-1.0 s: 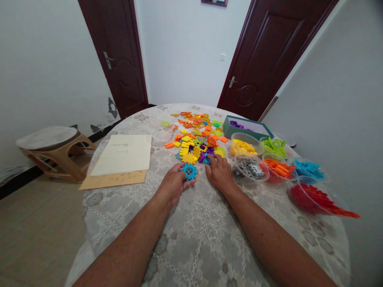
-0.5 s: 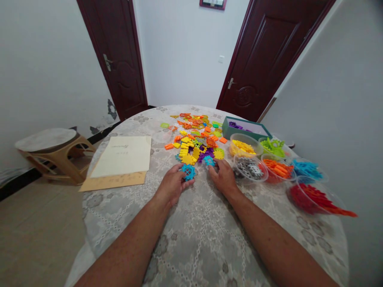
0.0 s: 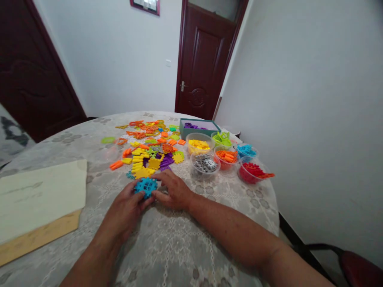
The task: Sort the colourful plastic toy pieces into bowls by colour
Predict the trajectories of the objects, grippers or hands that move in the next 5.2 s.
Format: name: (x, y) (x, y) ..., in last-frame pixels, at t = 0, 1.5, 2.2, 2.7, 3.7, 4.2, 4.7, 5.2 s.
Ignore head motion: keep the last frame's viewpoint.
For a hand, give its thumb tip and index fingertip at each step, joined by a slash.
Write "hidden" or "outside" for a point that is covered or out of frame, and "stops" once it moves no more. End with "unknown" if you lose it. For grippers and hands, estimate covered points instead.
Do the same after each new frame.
blue toothed lattice piece: (145, 187) (249, 148) (248, 148) (252, 150) (251, 151) (252, 151) (253, 151) (256, 154)
left hand: (151, 191)/(148, 179) (164, 192)/(159, 186) stops
right hand: (152, 194)/(151, 178) (255, 150)/(253, 143) (254, 152)/(251, 145) (261, 153)/(254, 148) (262, 152)/(253, 148) (263, 153)/(254, 148) (265, 152)/(259, 148) (253, 172)/(244, 168)

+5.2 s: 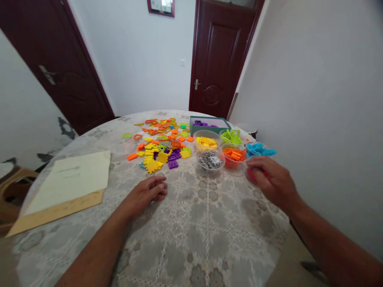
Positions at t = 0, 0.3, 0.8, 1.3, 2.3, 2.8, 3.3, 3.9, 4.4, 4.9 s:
purple ridged blocks: (173, 164) (173, 164) (171, 163) (172, 158) (162, 185) (180, 163) (212, 124) hidden hidden hidden
flat yellow toothed square: (162, 158) (162, 158) (162, 158) (162, 158) hidden hidden hidden hidden hidden (157, 178)
thick yellow toothed piece: (153, 166) (153, 166) (153, 166) (153, 166) (153, 166) (153, 166) (153, 166) (153, 166) (153, 166) (151, 177)
left hand: (167, 184)/(167, 180) (164, 182)/(165, 179) (155, 177)/(155, 173) (157, 179)/(158, 176) (156, 186)/(159, 174) (155, 178)/(158, 175) (145, 177)/(148, 175) (148, 179)/(152, 176) (146, 181)/(147, 172) (151, 187)/(146, 170)
right hand: (256, 170)/(246, 165) (176, 191)/(171, 176) (170, 169)/(169, 157) (170, 164)/(172, 156) (154, 194)/(155, 182) (173, 175)/(174, 165) (210, 119)/(213, 110) (172, 131)/(176, 133) unknown

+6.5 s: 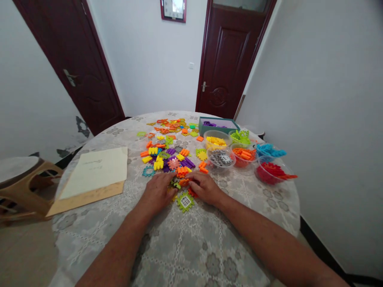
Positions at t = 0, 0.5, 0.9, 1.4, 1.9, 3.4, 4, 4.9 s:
red-orange gear piece: (192, 191) (195, 192) (196, 191) (196, 195) (196, 198) (185, 187) (223, 156) (279, 168)
orange toothed frame pieces: hidden (171, 172) (169, 176) hidden hidden (172, 180) stops
left hand: (173, 189)/(176, 176) (167, 185)/(169, 184) (168, 180)/(170, 176) (181, 191)/(184, 183) (159, 176)/(162, 175) (180, 184)/(180, 181) (177, 182)/(173, 175) (175, 180)/(172, 173)
right hand: (191, 183)/(184, 180) (198, 174)/(194, 173) (198, 177)/(194, 174) (196, 192)/(191, 185) (197, 206)/(191, 191) (190, 188)/(188, 179) (230, 157)/(229, 152) (281, 166)/(272, 164)

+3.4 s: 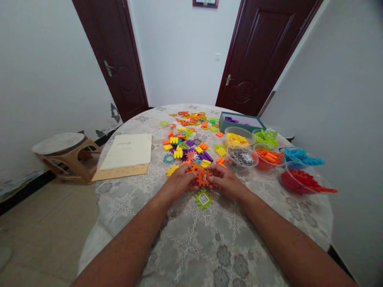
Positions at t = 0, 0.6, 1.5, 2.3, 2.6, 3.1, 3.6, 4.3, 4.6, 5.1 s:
red-orange gear piece: (203, 178) (248, 153) (313, 178) hidden hidden hidden hidden hidden hidden hidden
orange toothed frame pieces: (193, 169) (193, 166) (192, 167) (184, 161) stops
orange ridged block: (221, 162) (221, 162) (221, 162) (221, 162) (221, 160) (215, 173) (216, 175) (276, 143) (265, 149) hidden
left hand: (200, 174)/(199, 171) (196, 171)/(193, 165) (194, 169)/(191, 163) (184, 163)/(182, 157) stops
right hand: (209, 180)/(206, 171) (256, 155)/(255, 151) (317, 176)/(305, 172) (231, 181)/(222, 170) (222, 171)/(217, 158) (215, 174)/(216, 171) (216, 178)/(215, 173) (272, 142)/(275, 144) (269, 144)/(271, 143) (214, 169)/(210, 164)

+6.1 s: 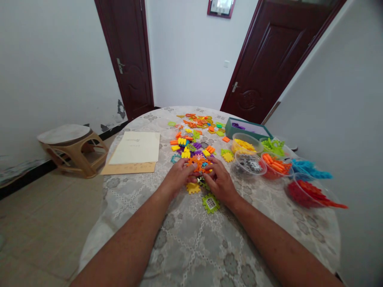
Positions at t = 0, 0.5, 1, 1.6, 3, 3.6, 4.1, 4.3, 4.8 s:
orange toothed frame pieces: (195, 164) (184, 159) (186, 160) (190, 163) (203, 171) (227, 177) (286, 155) (282, 158) (281, 161)
flat orange toothed square: (199, 157) (199, 157) (198, 160) (209, 166) hidden hidden hidden hidden hidden
left hand: (198, 165)/(195, 162) (187, 163)/(185, 156) (187, 164)/(186, 159) (190, 165)/(190, 160) (207, 174)/(204, 166) (215, 183)/(213, 170) (194, 159)/(192, 158) (186, 155)/(186, 153) (182, 154)/(182, 152)
right hand: (206, 174)/(204, 171) (212, 169)/(207, 161) (199, 164)/(195, 156) (208, 172)/(207, 159) (243, 185)/(238, 176) (232, 178)/(230, 175) (290, 157)/(289, 154) (289, 159)/(288, 154) (295, 156)/(288, 152)

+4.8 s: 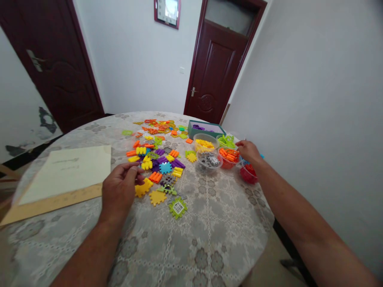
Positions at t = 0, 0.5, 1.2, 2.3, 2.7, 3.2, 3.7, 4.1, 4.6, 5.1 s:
grey toothed lattice piece: (168, 180) (168, 180) (167, 182) (143, 171) (163, 181) (167, 184) (169, 180) (212, 150) (207, 157) hidden
small grey toothed piece: hidden hidden hidden (177, 197) (176, 189) (171, 185) (173, 179) (212, 152) (207, 158) hidden
left hand: (139, 168)/(140, 165) (141, 170)/(140, 167) (166, 178)/(165, 175) (143, 172)/(141, 167) (162, 181)/(162, 175) (170, 185)/(171, 178) (172, 183)/(172, 176) (140, 169)/(138, 167) (125, 175)/(125, 169) (140, 187)/(142, 176)
right hand: (241, 148)/(237, 145) (190, 187)/(182, 182) (171, 191)/(166, 175) (182, 199)/(182, 198) (182, 189)/(182, 187) (173, 185)/(175, 184) (175, 181)/(174, 175) (215, 151)/(216, 146) (211, 155)/(210, 153) (195, 165)/(190, 162)

